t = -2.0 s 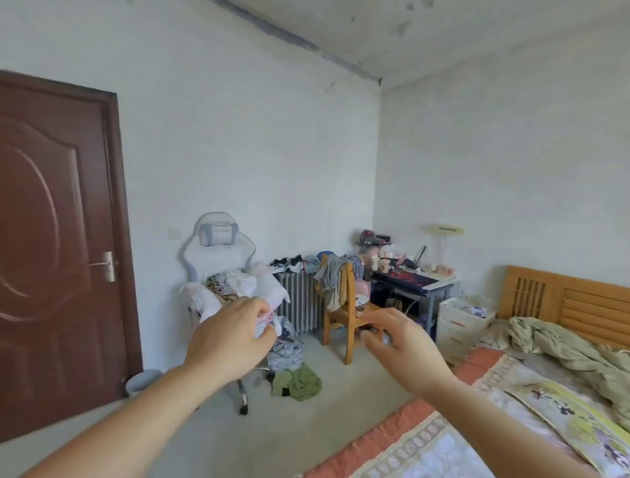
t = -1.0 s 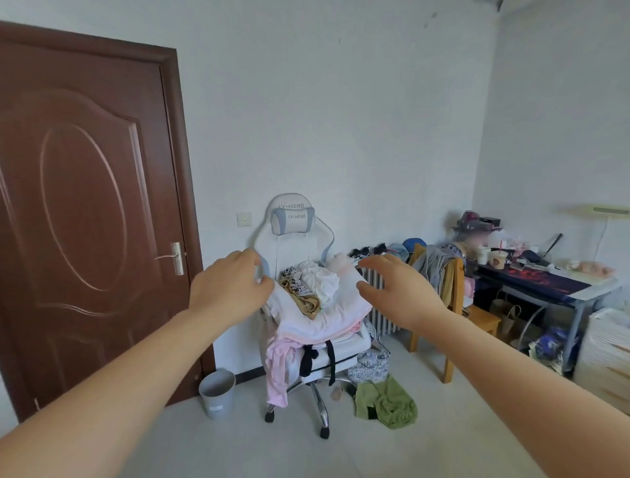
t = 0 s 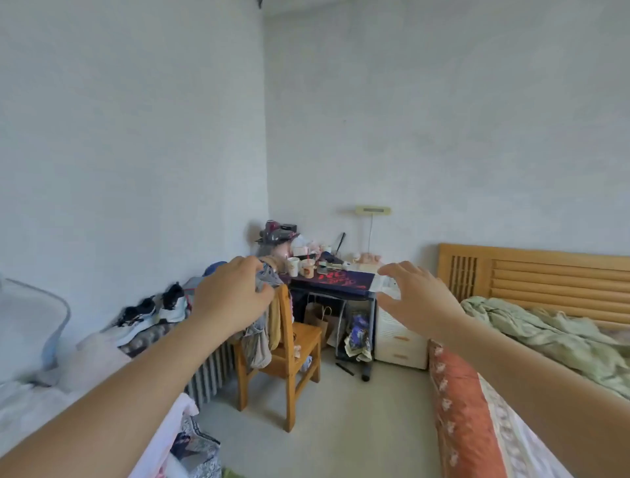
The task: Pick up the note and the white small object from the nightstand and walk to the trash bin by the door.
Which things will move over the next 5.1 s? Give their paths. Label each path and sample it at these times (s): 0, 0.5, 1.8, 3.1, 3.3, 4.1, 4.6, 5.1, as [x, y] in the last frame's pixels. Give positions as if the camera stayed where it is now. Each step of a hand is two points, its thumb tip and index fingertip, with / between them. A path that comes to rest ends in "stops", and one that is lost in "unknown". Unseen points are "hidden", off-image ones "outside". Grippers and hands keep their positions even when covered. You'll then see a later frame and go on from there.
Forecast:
printed paper note: hidden hidden [400, 297] [400, 297] [400, 297] [402, 298] [405, 276] [398, 245]
small crumpled white wad: hidden hidden [409, 300] [409, 300] [409, 300] [408, 299] [415, 277] [411, 243]
left hand: [266, 276]/[261, 259] [349, 262]/[346, 254] [386, 227]/[385, 224] [397, 263]/[396, 263] [397, 275]/[396, 276] [397, 295]/[396, 296] [400, 275]/[399, 276] [393, 245]/[392, 246]
right hand: [376, 288]/[377, 264] [412, 271]/[417, 259] [413, 229]/[416, 225] [413, 270]/[414, 270] [411, 280]/[413, 281] [409, 297]/[408, 297] [413, 276]/[412, 274] [412, 244]/[411, 242]

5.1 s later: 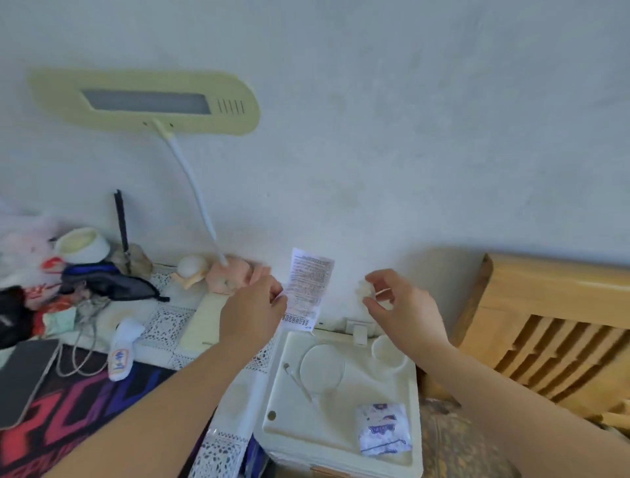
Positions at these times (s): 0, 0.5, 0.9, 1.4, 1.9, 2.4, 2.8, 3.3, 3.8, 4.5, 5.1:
printed paper note: [307, 289] outside hidden hidden hidden hidden hidden hidden hidden hidden hidden
small crumpled white wad: [365, 291] [58, 383] hidden hidden hidden hidden hidden hidden hidden hidden hidden
left hand: [284, 294]/[280, 295] outside unknown
right hand: [368, 298]/[366, 282] [74, 389]/[50, 370] unknown

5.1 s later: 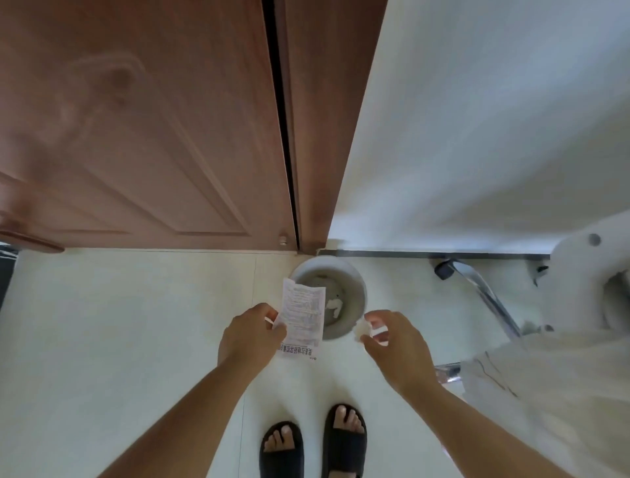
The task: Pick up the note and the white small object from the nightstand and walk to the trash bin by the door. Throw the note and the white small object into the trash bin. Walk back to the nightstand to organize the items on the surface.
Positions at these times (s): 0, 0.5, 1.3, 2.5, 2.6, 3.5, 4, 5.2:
printed paper note: [301, 318] [323, 309] [323, 309] hidden hidden hidden hidden hidden
small crumpled white wad: [365, 329] [343, 308] hidden hidden hidden hidden hidden hidden
left hand: [281, 320]/[278, 320] [303, 299]/[295, 296] [297, 50]/[305, 14] unknown
right hand: [361, 333]/[362, 320] [354, 312]/[358, 294] outside unknown

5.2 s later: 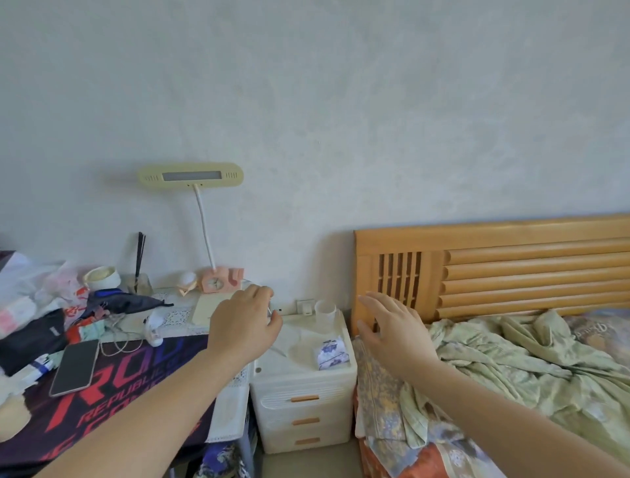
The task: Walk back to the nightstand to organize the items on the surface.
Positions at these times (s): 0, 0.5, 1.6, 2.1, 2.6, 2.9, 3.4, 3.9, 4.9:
clear plastic lid: hidden hidden [301, 345] [301, 345] [301, 339] [296, 308] [258, 281] [211, 302] [188, 303]
left hand: [275, 308]/[271, 292] [286, 300]/[280, 295] [288, 352]/[282, 347] [287, 356]/[277, 344] [287, 353]/[277, 342] [285, 328]/[276, 314] [252, 300]/[246, 287] [199, 324]/[187, 317] [198, 326]/[188, 320]
right hand: [360, 319]/[359, 295] [351, 302]/[350, 290] [300, 345]/[303, 333] [299, 356]/[301, 341] [297, 346]/[301, 331] [292, 315]/[297, 302] [254, 288]/[260, 273] [200, 305]/[213, 294] [177, 305]/[197, 294]

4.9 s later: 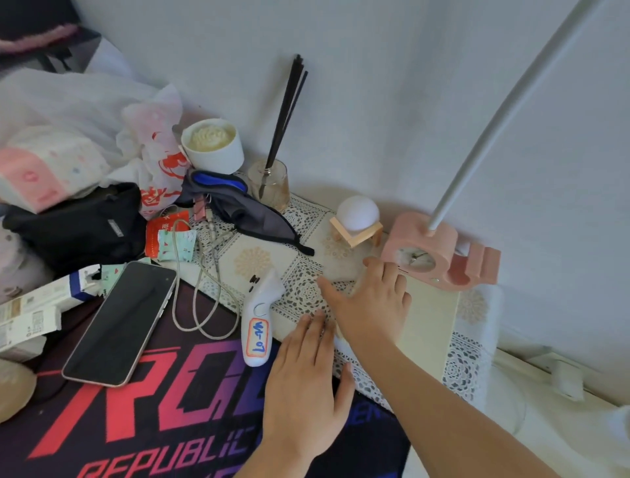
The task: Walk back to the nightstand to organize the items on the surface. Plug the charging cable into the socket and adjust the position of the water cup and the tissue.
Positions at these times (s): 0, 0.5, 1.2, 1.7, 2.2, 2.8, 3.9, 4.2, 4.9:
white charging cable: [507, 399] [507, 399] [507, 399] [507, 399] [498, 398] [526, 402] [561, 406] [558, 405] [557, 403]
left hand: [349, 364]/[331, 323] [441, 407]/[424, 355] [560, 466]/[531, 412] [466, 428]/[446, 386] [447, 431]/[427, 389] [477, 416]/[460, 378] [560, 380]/[558, 384] [565, 382]/[566, 385] [568, 382]/[571, 386]
right hand: [321, 276]/[366, 262] [535, 406]/[550, 392] outside [481, 428]/[485, 407] [440, 394]/[444, 390] [535, 409]/[541, 405] [569, 415]/[574, 407] [565, 411]/[571, 406] [567, 405]/[572, 399]

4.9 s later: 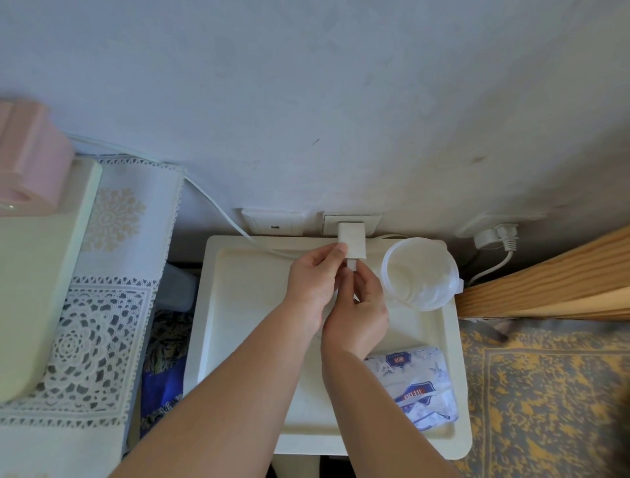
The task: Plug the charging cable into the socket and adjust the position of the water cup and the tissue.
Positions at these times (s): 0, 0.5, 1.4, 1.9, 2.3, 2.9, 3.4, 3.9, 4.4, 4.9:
white charging cable: [351, 269] [333, 299] stops
translucent plastic cup: [418, 274] [418, 274] [406, 271] [470, 273] [261, 248] outside outside outside outside outside
left hand: [346, 244]/[351, 246] [317, 287]/[322, 280] [378, 317]/[382, 269] [380, 306]/[390, 303] [140, 310]/[188, 302] outside outside outside outside [318, 444]/[289, 351]
right hand: [352, 270]/[359, 259] [416, 342]/[441, 328] [390, 308]/[422, 258] [454, 356]/[521, 277] outside/[221, 250] outside outside outside outside [417, 418]/[450, 358]

